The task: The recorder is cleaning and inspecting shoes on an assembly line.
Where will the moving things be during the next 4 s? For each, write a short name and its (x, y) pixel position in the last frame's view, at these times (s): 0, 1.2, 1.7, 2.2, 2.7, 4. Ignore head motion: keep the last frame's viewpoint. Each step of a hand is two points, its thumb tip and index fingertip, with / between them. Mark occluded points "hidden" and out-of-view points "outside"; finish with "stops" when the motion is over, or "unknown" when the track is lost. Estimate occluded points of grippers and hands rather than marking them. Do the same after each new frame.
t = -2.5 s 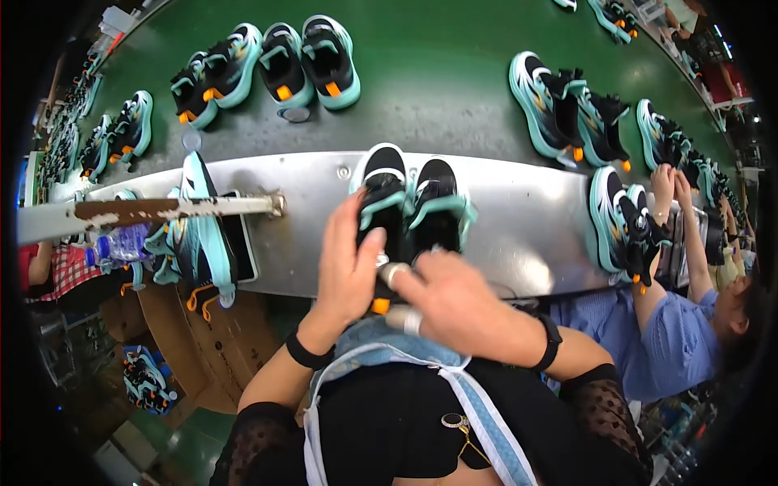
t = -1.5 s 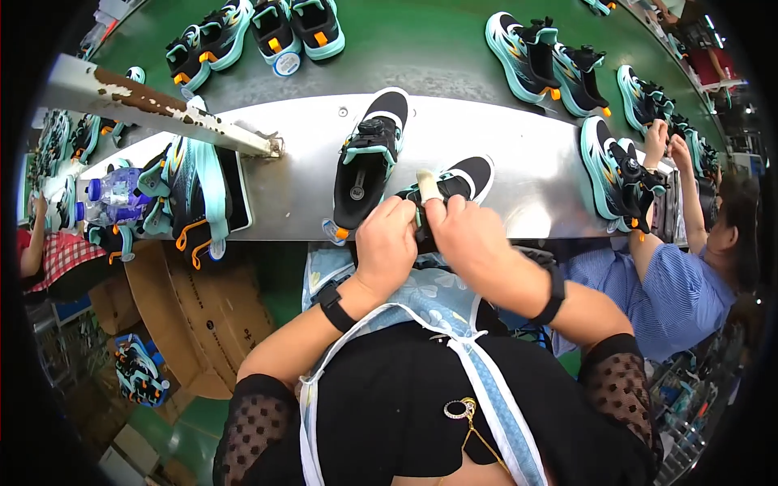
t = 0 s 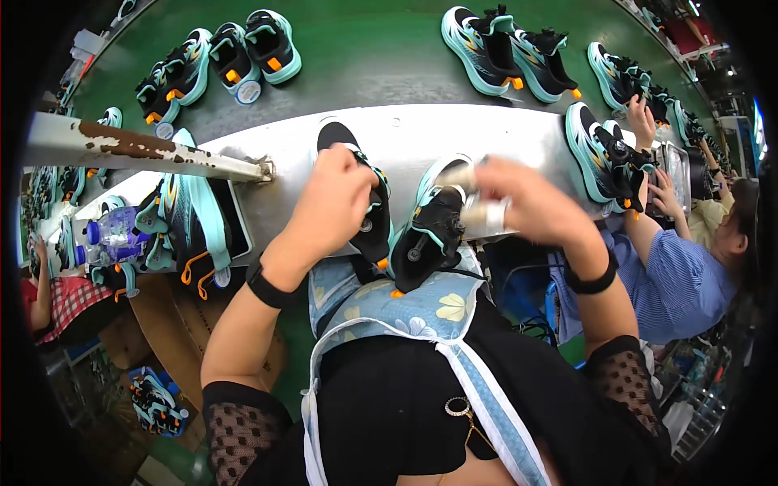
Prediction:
black and mint sneaker: (362, 194) (399, 193) (405, 196) (415, 196) (418, 191) (378, 200)
black and mint sneaker: (432, 225) (444, 221) (447, 222) (452, 223) (454, 220) (439, 202)
left hand: (365, 192)/(370, 180) (399, 198)/(396, 168) (400, 200)/(403, 178) (409, 210)/(425, 190) (418, 212)/(432, 181) (403, 236)/(393, 205)
right hand: (467, 220)/(443, 185) (443, 258)/(448, 227) (455, 235)/(461, 213) (452, 235)/(473, 218) (451, 250)/(455, 215) (394, 174)/(380, 146)

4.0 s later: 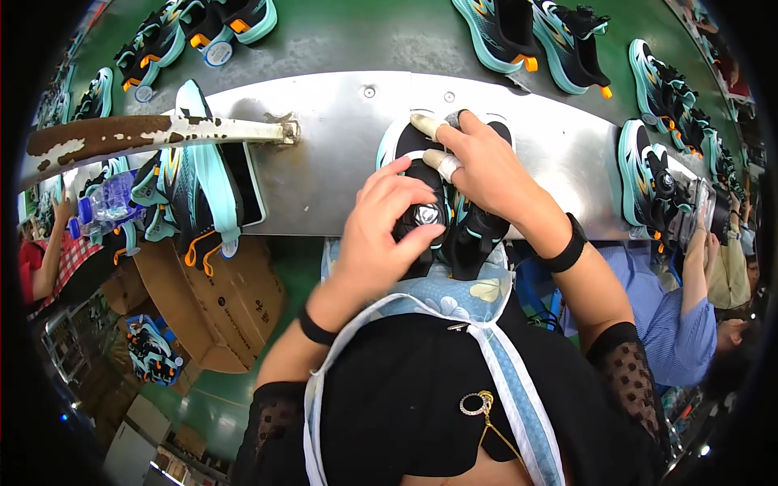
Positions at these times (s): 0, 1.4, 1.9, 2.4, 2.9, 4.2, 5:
black and mint sneaker: (413, 194) (423, 201) (423, 201) (417, 192) outside (262, 22) (262, 22)
black and mint sneaker: (480, 207) (495, 205) (502, 210) (499, 205) outside (343, 15) (343, 15)
black and mint sneaker: (496, 32) (496, 32) (496, 32) (496, 32) (523, 33) (406, 159) (406, 159)
black and mint sneaker: (571, 46) (571, 46) (571, 46) (571, 46) (581, 42) (475, 197) (461, 225)
left hand: (434, 236)/(429, 200) (477, 219)/(488, 225) (481, 216)/(493, 223) (464, 291)/(466, 252) outside/(384, 9) (457, 263)/(467, 245) (381, 169)/(374, 144)
right hand: (433, 160)/(421, 125) (485, 225)/(484, 200) (497, 218)/(528, 213) (471, 51)/(481, 33) (535, 88)/(546, 70) (494, 217)/(482, 200) (432, 128)/(393, 99)

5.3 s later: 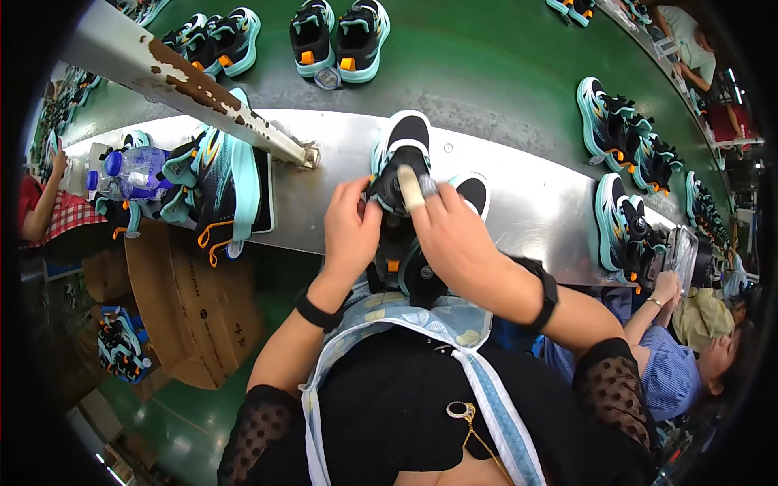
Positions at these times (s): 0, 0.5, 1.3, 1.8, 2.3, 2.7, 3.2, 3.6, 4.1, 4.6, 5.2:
black and mint sneaker: (396, 188) (407, 207) (418, 210) (425, 207) (424, 214) (422, 210) (422, 210) (422, 210) (422, 210) (422, 210) (430, 203)
black and mint sneaker: (440, 247) (440, 247) (454, 247) (459, 250) (456, 251) (457, 250) (460, 247) (469, 246) (473, 248) (476, 243) (467, 256)
left hand: (366, 203)/(367, 181) (383, 212)/(384, 192) (443, 216)/(444, 203) (435, 214)/(441, 194) (431, 215)/(445, 195) (431, 215)/(438, 193) (437, 259)/(444, 272) (452, 263)/(457, 272) (452, 261)/(457, 272) (460, 262)/(466, 276) (440, 216)/(441, 190)
right hand: (427, 226)/(411, 186) (432, 210)/(394, 184) (453, 263)/(454, 236) (452, 272)/(473, 252) (456, 258)/(473, 245) (455, 255)/(475, 246) (483, 247)/(482, 212) (466, 264)/(467, 233) (467, 269)/(464, 247) (481, 263)/(477, 240) (460, 184)/(454, 152)

